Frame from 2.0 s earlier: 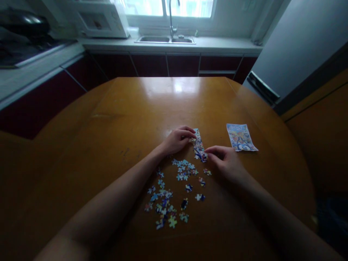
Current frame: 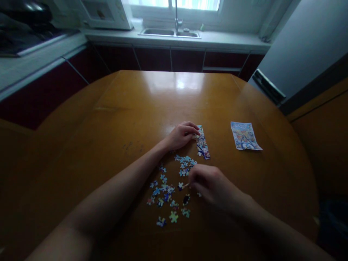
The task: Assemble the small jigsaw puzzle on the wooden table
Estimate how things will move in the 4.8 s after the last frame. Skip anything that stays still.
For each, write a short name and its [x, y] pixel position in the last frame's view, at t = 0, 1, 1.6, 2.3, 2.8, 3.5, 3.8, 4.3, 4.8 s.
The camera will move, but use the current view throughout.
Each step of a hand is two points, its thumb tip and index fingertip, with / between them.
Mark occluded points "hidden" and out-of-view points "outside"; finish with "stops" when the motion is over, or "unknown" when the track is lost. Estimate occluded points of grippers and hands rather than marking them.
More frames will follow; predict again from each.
blue and white puzzle piece: [186, 186] [203, 157] [204, 155] [204, 156] hidden hidden hidden hidden hidden
right hand: [194, 183]/[192, 187] [205, 157]/[203, 161] [210, 153]/[203, 156] [208, 149]/[203, 140] [202, 153]/[197, 140] [199, 156]/[196, 139] [201, 155]/[199, 138] [206, 151]/[204, 135] [211, 148]/[206, 138]

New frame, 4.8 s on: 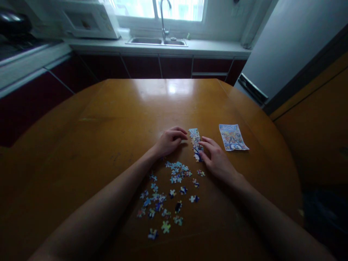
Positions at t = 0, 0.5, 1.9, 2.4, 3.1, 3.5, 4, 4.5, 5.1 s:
dark puzzle piece: [178, 207] [178, 207] [195, 159] stops
right hand: [201, 152]/[196, 143] [188, 178]/[182, 178] [196, 158]/[194, 158] [195, 158]/[196, 161] [195, 158]/[196, 162] [200, 153]/[198, 156] [195, 159]/[194, 160] [199, 155]/[196, 158] [197, 156]/[196, 157]

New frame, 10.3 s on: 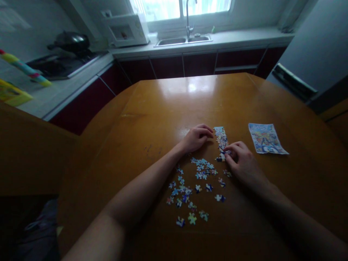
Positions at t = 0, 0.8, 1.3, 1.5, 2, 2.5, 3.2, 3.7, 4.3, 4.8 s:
multicolored puzzle piece: hidden hidden [179, 171] [206, 153] [224, 145] [225, 144] [226, 144] [218, 150] stops
right hand: [226, 153]/[224, 152] [177, 188]/[177, 188] [189, 182]/[181, 181] [209, 155]/[204, 154] [225, 146]/[222, 144] [227, 145]/[223, 144] [227, 142]/[226, 143] [221, 152]/[216, 152] stops

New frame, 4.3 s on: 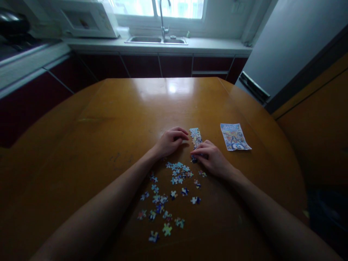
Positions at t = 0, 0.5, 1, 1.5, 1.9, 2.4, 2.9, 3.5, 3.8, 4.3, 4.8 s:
right hand: [195, 156]/[189, 156] [195, 155]/[190, 155] [200, 150]/[195, 152] [203, 151]/[194, 156] [200, 153]/[193, 160] [202, 148]/[195, 151] [200, 151]/[194, 156] [204, 146]/[196, 150] [205, 146]/[198, 149] [206, 146]/[198, 149] [202, 148]/[193, 151]

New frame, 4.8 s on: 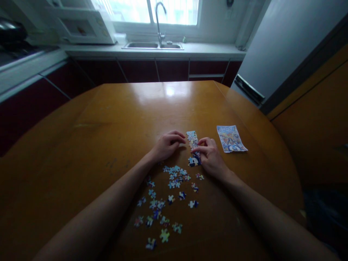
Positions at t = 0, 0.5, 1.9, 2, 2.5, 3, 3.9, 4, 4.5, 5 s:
left hand: [181, 141]/[187, 144] [180, 141]/[186, 144] [181, 142]/[187, 145] [180, 142]/[187, 145] [180, 142]/[187, 144] [181, 142]/[187, 144] [181, 141]/[187, 143] [180, 139]/[185, 139] [173, 133]/[177, 131] [174, 134]/[176, 132]

